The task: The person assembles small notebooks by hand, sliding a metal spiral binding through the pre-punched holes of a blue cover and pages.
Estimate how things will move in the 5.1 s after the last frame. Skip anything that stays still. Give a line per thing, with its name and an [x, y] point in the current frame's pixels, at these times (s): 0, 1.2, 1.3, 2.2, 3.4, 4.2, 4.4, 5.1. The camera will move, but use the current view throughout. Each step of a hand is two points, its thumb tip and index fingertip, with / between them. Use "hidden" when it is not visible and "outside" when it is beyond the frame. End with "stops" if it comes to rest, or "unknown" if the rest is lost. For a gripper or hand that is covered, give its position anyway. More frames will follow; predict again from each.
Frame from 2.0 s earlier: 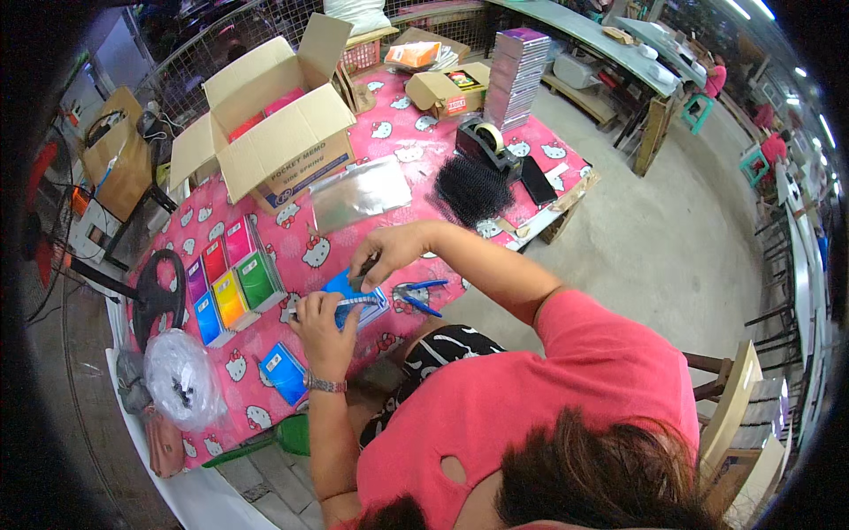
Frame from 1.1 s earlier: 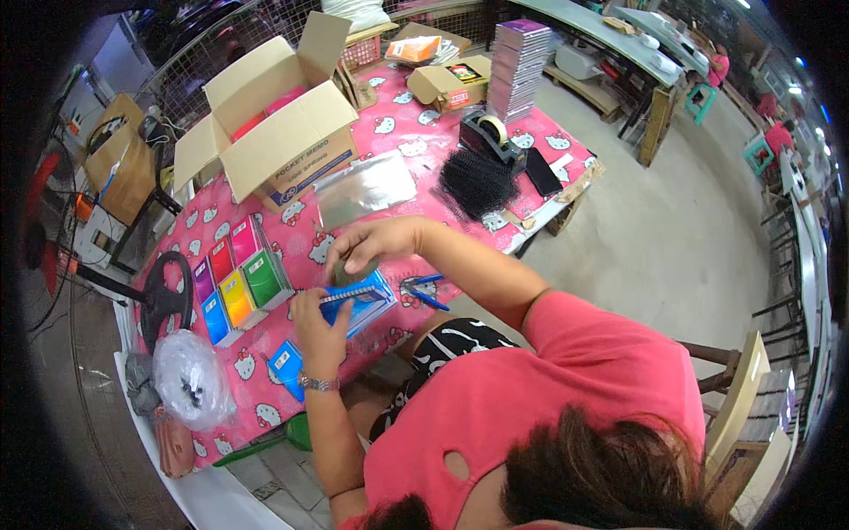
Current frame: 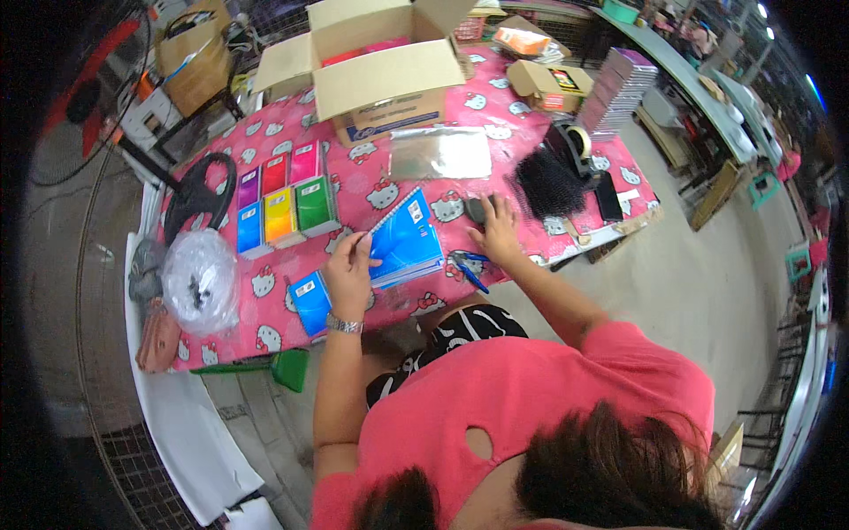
blue-handled pliers: [466, 266] [407, 278] [410, 266] [469, 270] stops
dark green rubber pad: [475, 209] [481, 210] [481, 210] [481, 210] [481, 210] [481, 210] [468, 191] [456, 212]
blue notebook: [401, 231] [393, 219] [371, 219] [316, 299] stops
blue notebook: [414, 258] [414, 258] [414, 258] [414, 258] [395, 242] [386, 239] [383, 237] [404, 246]
black spiral coil: [394, 212] [392, 214] [370, 217] [331, 292] stops
left hand: [367, 239]/[366, 234] [372, 245]/[368, 230] [352, 251]/[348, 235] [316, 305]/[301, 285] [395, 248]/[397, 234] [423, 242]/[421, 224] [426, 243]/[420, 230] [430, 248]/[412, 231]
right hand: [470, 231]/[485, 194] [399, 273]/[390, 259] [405, 276]/[399, 250] [525, 190]/[528, 186] [449, 239]/[435, 225] [441, 231]/[428, 205] [453, 195]/[457, 185] [475, 208]/[443, 205]

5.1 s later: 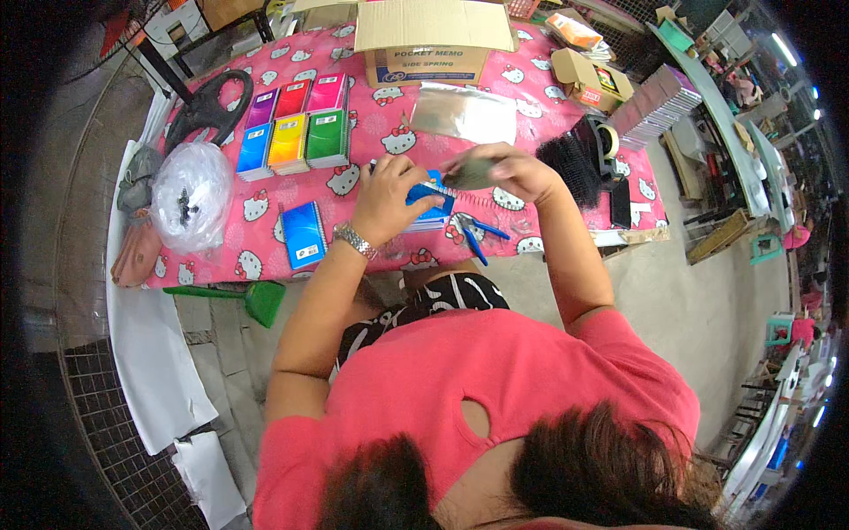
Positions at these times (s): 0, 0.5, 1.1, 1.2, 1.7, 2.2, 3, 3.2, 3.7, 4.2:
blue-handled pliers: [474, 232] [474, 232] [474, 232] [474, 232] [474, 232] [480, 225] [443, 209] [446, 209] [510, 202] [489, 240]
dark green rubber pad: [475, 172] [447, 174] [424, 162] [434, 150] [417, 157] [483, 182] stops
blue notebook: [418, 191] [418, 196] [415, 197] [417, 192] [411, 191] [381, 201] [391, 202] [389, 199] [330, 226] [297, 244]
black spiral coil: [467, 199] [464, 203] [440, 185] [436, 179] [415, 175] [398, 174] [414, 180] [414, 179] [352, 211] [315, 233]
left hand: [438, 203]/[424, 182] [438, 204]/[422, 177] [403, 185]/[397, 168] [402, 180]/[394, 164] [399, 177]/[389, 162] [406, 180]/[401, 182] [434, 186]/[430, 182] [438, 188]/[432, 185] [314, 151]/[309, 145] [302, 198]/[306, 193]
right hand: [497, 172]/[464, 161] [460, 185]/[441, 176] [439, 164]/[413, 157] [434, 161]/[416, 151] [440, 147]/[409, 145] [479, 237]/[491, 208] [468, 217]/[453, 183] [474, 213]/[460, 187] [518, 204]/[517, 194] [522, 187]/[526, 180]

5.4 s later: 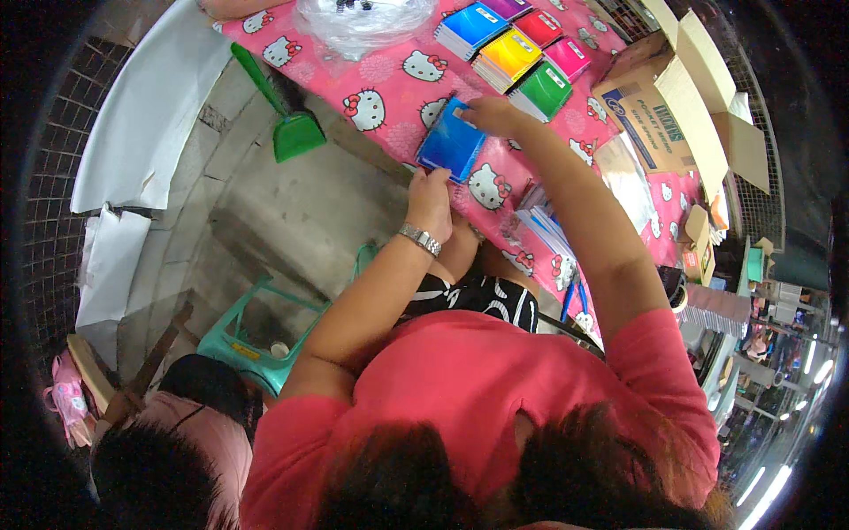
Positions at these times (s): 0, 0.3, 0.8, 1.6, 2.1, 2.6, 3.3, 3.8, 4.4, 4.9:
dark green rubber pad: [610, 252] [610, 252] [610, 252] [610, 252] [610, 252] [610, 252] [610, 252] [590, 226] [651, 261] [646, 253]
blue notebook: [452, 139] [453, 140] [446, 133] [470, 146] stops
blue notebook: [575, 213] [575, 213] [575, 213] [586, 218] [608, 206] [607, 206] [603, 207] [592, 203] [599, 223] [601, 228]
black spiral coil: [474, 154] [478, 153] [479, 148] [513, 168] stops
black spiral coil: hidden hidden hidden [646, 255] [628, 244] [621, 256] [624, 258] [615, 265] [609, 270] [612, 259]
left hand: [446, 167]/[444, 163] [450, 163]/[448, 159] [456, 160]/[430, 126] [562, 243]/[578, 238] [609, 226]/[610, 212] [607, 231]/[610, 218] [604, 240]/[619, 230] [599, 240]/[602, 227] [595, 244]/[599, 217] [600, 241]/[602, 214]
right hand: [454, 117]/[464, 111] [491, 101]/[501, 79] [620, 270]/[627, 273] [638, 274]/[646, 262] [621, 242]/[628, 231] [613, 250]/[623, 243] [618, 259]/[630, 241] [589, 224]/[606, 225] [645, 269]/[625, 237] [650, 260]/[618, 225]

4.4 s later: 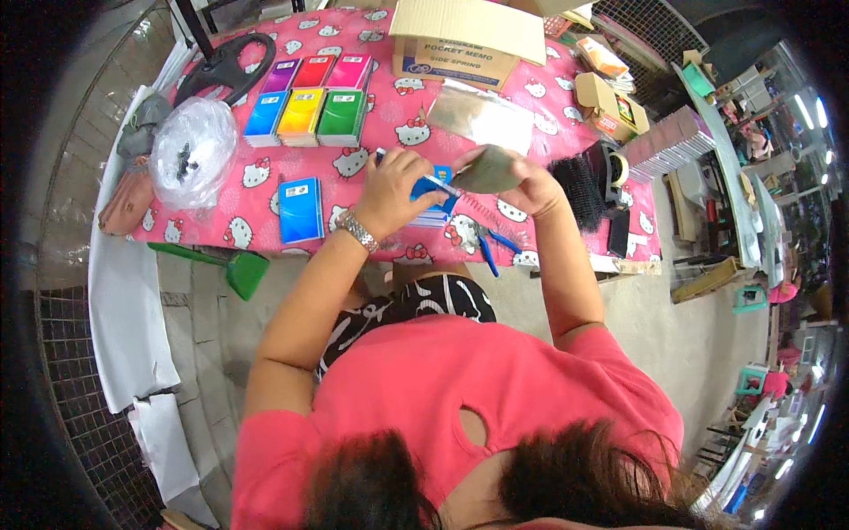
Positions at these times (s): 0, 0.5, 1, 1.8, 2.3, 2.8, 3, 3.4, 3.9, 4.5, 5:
blue-handled pliers: [490, 242] [490, 242] [490, 242] [490, 242] [490, 242] [490, 242] [490, 242] [482, 250] [419, 213] [500, 212] [491, 238]
dark green rubber pad: [487, 171] [470, 169] [448, 153] [436, 158] [428, 150] [441, 147] [468, 141] [492, 177] stops
blue notebook: [422, 182] [426, 184] [431, 181] [429, 185] [427, 186] [427, 184] [428, 176] [424, 165] [435, 156] [288, 138] [300, 208]
black spiral coil: [478, 208] [469, 197] [460, 180] [450, 182] [434, 175] [430, 172] [428, 160] [423, 145] [435, 152] [353, 189] [320, 206]
left hand: [443, 199]/[429, 174] [444, 192]/[427, 171] [421, 177]/[411, 159] [420, 178]/[408, 162] [418, 179]/[408, 161] [417, 178]/[405, 160] [413, 168]/[400, 156] [400, 162]/[396, 154] [402, 177]/[405, 161] [297, 145]/[292, 142] [302, 210]/[292, 183]
right hand: [483, 183]/[453, 172] [481, 171]/[446, 167] [475, 155]/[442, 151] [476, 153]/[434, 149] [442, 162]/[421, 153] [438, 164]/[416, 153] [452, 165]/[456, 152] [479, 259]/[496, 229] [425, 227]/[435, 182] [486, 221]/[493, 199] [540, 199]/[550, 193]

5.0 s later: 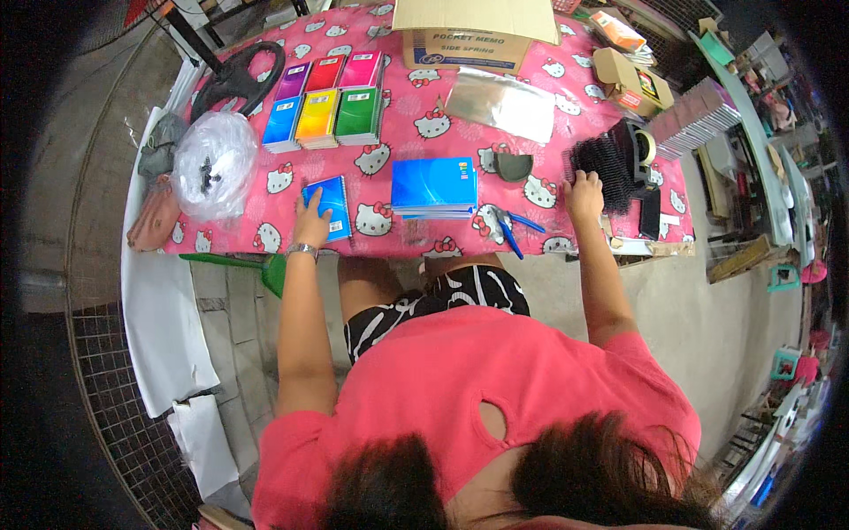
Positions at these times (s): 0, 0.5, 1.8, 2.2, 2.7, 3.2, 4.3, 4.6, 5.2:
blue-handled pliers: [512, 225] [512, 225] [512, 225] [512, 225] [512, 225] [512, 225] [512, 225] [512, 225] [452, 201]
dark green rubber pad: [512, 166] [512, 166] [512, 166] [512, 166] [479, 136] [491, 158] [445, 145] [514, 160] [519, 164]
blue notebook: [434, 183] [434, 183] [428, 170] [430, 175] [428, 174] [446, 183] [435, 174] [442, 160] [459, 152]
black spiral coil: hidden hidden [494, 182] [492, 190] [486, 191] [492, 192] [437, 162] [441, 145] [456, 146]
left hand: [329, 211]/[317, 185] [421, 190]/[417, 165] [454, 179]/[450, 167] [464, 189]/[463, 171] [451, 186]/[441, 167] [459, 189]/[443, 164] [419, 167]/[411, 153] [416, 156]/[412, 147] [428, 172]/[426, 156]
right hand: [568, 182]/[578, 175] [580, 173]/[580, 171] [483, 190]/[475, 173] [479, 185]/[477, 157] [487, 162]/[481, 139] [497, 167]/[463, 148] [466, 146]/[438, 137] [506, 178]/[523, 151] [459, 221]/[465, 173]

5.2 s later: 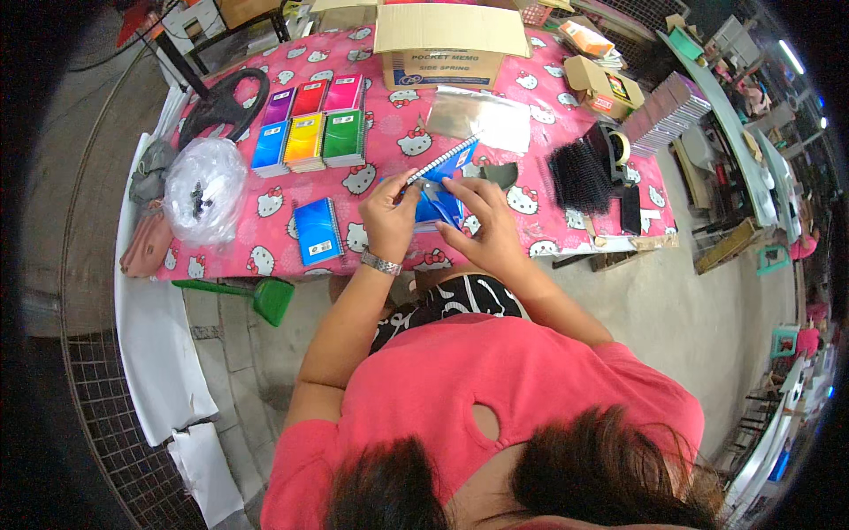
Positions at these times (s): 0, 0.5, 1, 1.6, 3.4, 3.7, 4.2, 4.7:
blue-handled pliers: [442, 207] [431, 229] [497, 228] [507, 237] stops
dark green rubber pad: [500, 174] [500, 174] [500, 174] [500, 174] [500, 174] [520, 168] [535, 147] [535, 147]
blue notebook: [444, 163] [431, 156] [315, 227] [323, 226] stops
blue notebook: [438, 205] [438, 205] [438, 205] [438, 205] [432, 190] [448, 192] [458, 187] [445, 182]
black spiral coil: [440, 159] [432, 152] [293, 227] [337, 226] [346, 219] stops
black spiral coil: hidden hidden hidden hidden hidden hidden [508, 153] [483, 191]
left hand: [415, 186]/[412, 171] [393, 189]/[391, 170] [297, 243]/[289, 244] [322, 211]/[312, 205] [431, 229]/[432, 203] [429, 223]/[436, 207] [424, 204]/[430, 192] [438, 200]/[436, 182]
right hand: [448, 229]/[451, 183] [436, 226]/[422, 212] [490, 233]/[498, 211] [465, 223]/[458, 190] [444, 182]/[456, 164] [522, 172]/[533, 166] [516, 171]/[510, 158] [483, 199]/[470, 184]

